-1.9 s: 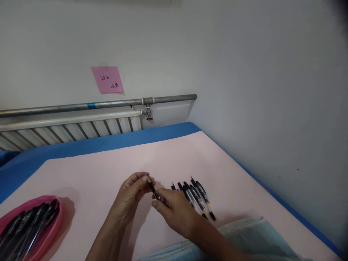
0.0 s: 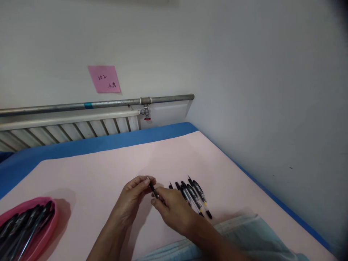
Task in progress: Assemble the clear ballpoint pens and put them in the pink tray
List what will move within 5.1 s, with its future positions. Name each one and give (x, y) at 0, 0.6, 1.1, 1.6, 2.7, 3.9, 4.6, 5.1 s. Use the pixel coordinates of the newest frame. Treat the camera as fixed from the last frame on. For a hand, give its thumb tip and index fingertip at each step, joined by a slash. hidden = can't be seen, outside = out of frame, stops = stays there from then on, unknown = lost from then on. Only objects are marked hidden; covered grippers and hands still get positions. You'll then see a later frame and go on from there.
clear ballpoint pen with black grip: (158, 196) (158, 197) (168, 187) (179, 176) (160, 201) (156, 198) outside hidden
clear pen cap with black clip: hidden hidden hidden (172, 205) (140, 180) (149, 177) outside hidden
left hand: (150, 178)/(152, 179) (151, 178)/(151, 182) (160, 184)/(164, 182) (169, 201)/(178, 201) (140, 177)/(142, 174) (157, 184)/(155, 187) (6, 230)/(1, 238) (144, 193)/(140, 199)
right hand: (155, 199)/(155, 203) (155, 200)/(153, 202) (166, 189)/(164, 191) (175, 176)/(172, 176) (157, 201)/(158, 206) (155, 197)/(158, 193) (155, 192)/(157, 195) (182, 170)/(180, 172)

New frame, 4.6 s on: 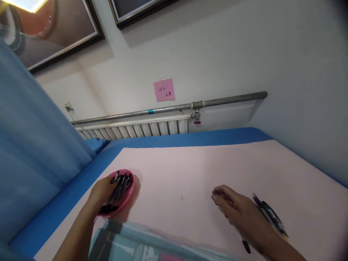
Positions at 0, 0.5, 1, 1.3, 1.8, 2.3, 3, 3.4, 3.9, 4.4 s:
clear pen barrel with black grip: (244, 228) (244, 228) (235, 223) (225, 201) (251, 192) (243, 193) (217, 203) (217, 203) (217, 204) (222, 199)
thin black ink refill: hidden (239, 217) (239, 217) (239, 217) (232, 213) (207, 189) (192, 168) (193, 167) (192, 167) (204, 172)
left hand: (118, 182)/(116, 185) (199, 192)/(194, 196) (231, 215)/(226, 216) (224, 199)/(222, 205) (230, 208)/(225, 212) (207, 189)/(205, 192) (193, 169)/(191, 164) (194, 169)/(192, 165) (195, 169)/(191, 165) (207, 174)/(204, 171)
right hand: (214, 194)/(215, 198) (248, 181)/(245, 183) (251, 186)/(245, 186) (234, 195)/(232, 196) (242, 191)/(237, 184) (235, 193)/(231, 189) (218, 211)/(212, 207) (218, 211)/(211, 207) (217, 211)/(212, 208) (219, 202)/(214, 201)

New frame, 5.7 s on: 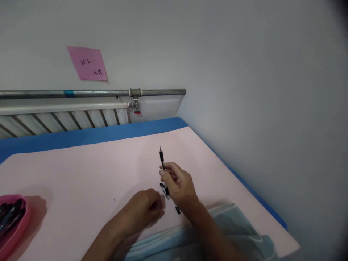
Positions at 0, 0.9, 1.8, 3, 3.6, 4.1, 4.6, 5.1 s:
clear pen barrel with black grip: (164, 173) (144, 193) (144, 193) (144, 194) (144, 193) (145, 193) (146, 192) (146, 198)
small metal pen tip cone: hidden (130, 168) (136, 169) (137, 174) (138, 170) stops
left hand: (157, 210)/(161, 212) (129, 167)/(128, 164) (135, 166)/(132, 166) (138, 168)/(139, 172) (136, 166)/(142, 168) (136, 165)/(143, 168) (137, 167)/(142, 169) (138, 169)/(142, 171)
right hand: (162, 171)/(160, 169) (143, 196)/(142, 196) (142, 193)/(141, 197) (141, 193)/(142, 197) (142, 192)/(142, 196) (143, 191)/(143, 196) (145, 191)/(145, 196) (145, 192)/(142, 198)

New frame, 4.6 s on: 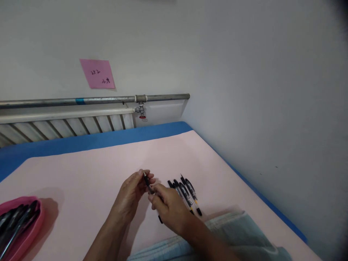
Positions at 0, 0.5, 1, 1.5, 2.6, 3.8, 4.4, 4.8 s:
clear pen barrel with black grip: (153, 197) (153, 203) (150, 196) (152, 192) (177, 167) (152, 184) (119, 193) outside
clear pen cap with black clip: hidden hidden hidden hidden (171, 200) (135, 172) (112, 173) outside
left hand: (143, 171)/(149, 174) (144, 173)/(148, 175) (142, 171)/(142, 176) (141, 171)/(141, 175) (168, 198)/(173, 198) (141, 173)/(142, 174) (118, 173)/(120, 179) (3, 212)/outside
right hand: (151, 195)/(151, 201) (151, 197)/(149, 202) (147, 202)/(149, 194) (153, 190)/(150, 200) (177, 168)/(177, 170) (157, 187)/(154, 190) (157, 180)/(157, 181) (156, 183)/(156, 182)

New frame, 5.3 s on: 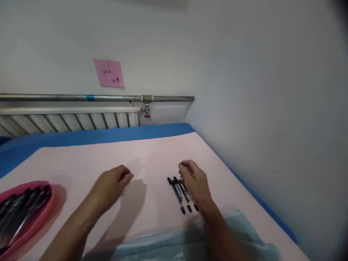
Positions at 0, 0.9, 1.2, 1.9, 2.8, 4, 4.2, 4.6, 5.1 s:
clear pen barrel with black grip: (177, 196) (158, 190) (151, 189) (166, 182) (151, 193) (150, 193) (152, 195) (158, 182) (145, 174)
thin black ink refill: hidden hidden (154, 196) (151, 189) (136, 163) (134, 162) (137, 162) (157, 179) hidden
left hand: (131, 176)/(130, 178) (159, 188)/(160, 185) (155, 180)/(153, 176) (149, 192)/(147, 196) (135, 162)/(134, 157) (134, 161)/(133, 156) (139, 162)/(136, 157) (153, 167)/(155, 166) (148, 164)/(150, 164)
right hand: (181, 164)/(179, 166) (181, 168)/(178, 171) (173, 175)/(171, 178) (166, 180)/(163, 176) (154, 197)/(148, 192) (153, 197)/(147, 193) (153, 195)/(148, 192) (158, 183)/(153, 179) (181, 174)/(180, 177)

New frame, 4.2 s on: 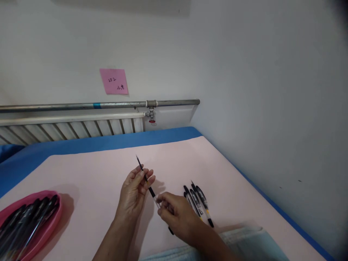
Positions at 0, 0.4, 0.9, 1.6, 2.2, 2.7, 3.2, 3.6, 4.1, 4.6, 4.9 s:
clear pen barrel with black grip: (160, 210) (165, 195) (151, 186) (148, 186) (148, 185) (147, 185) (154, 193) (152, 191) (156, 195) (157, 198) (157, 198)
thin black ink refill: (143, 172) (164, 191) hidden hidden hidden hidden hidden hidden hidden hidden hidden
small metal pen tip cone: hidden hidden hidden hidden hidden hidden (180, 191) (175, 173) (174, 179) (176, 180) (177, 181)
left hand: (144, 172)/(142, 167) (159, 178)/(162, 176) (154, 175)/(156, 174) (153, 174)/(155, 176) (152, 174)/(154, 175) (152, 173)/(154, 175) (160, 181)/(163, 185) (158, 180)/(160, 186) (162, 188)/(162, 194) (164, 190)/(164, 197) (164, 190)/(164, 197)
right hand: (161, 208)/(155, 205) (166, 196)/(161, 190) (190, 184)/(189, 188) (192, 196)/(188, 199) (196, 205)/(192, 209) (197, 220)/(190, 221) (185, 191)/(181, 189) (177, 172)/(174, 171) (176, 178)/(174, 177) (178, 179)/(174, 179) (179, 180)/(176, 180)

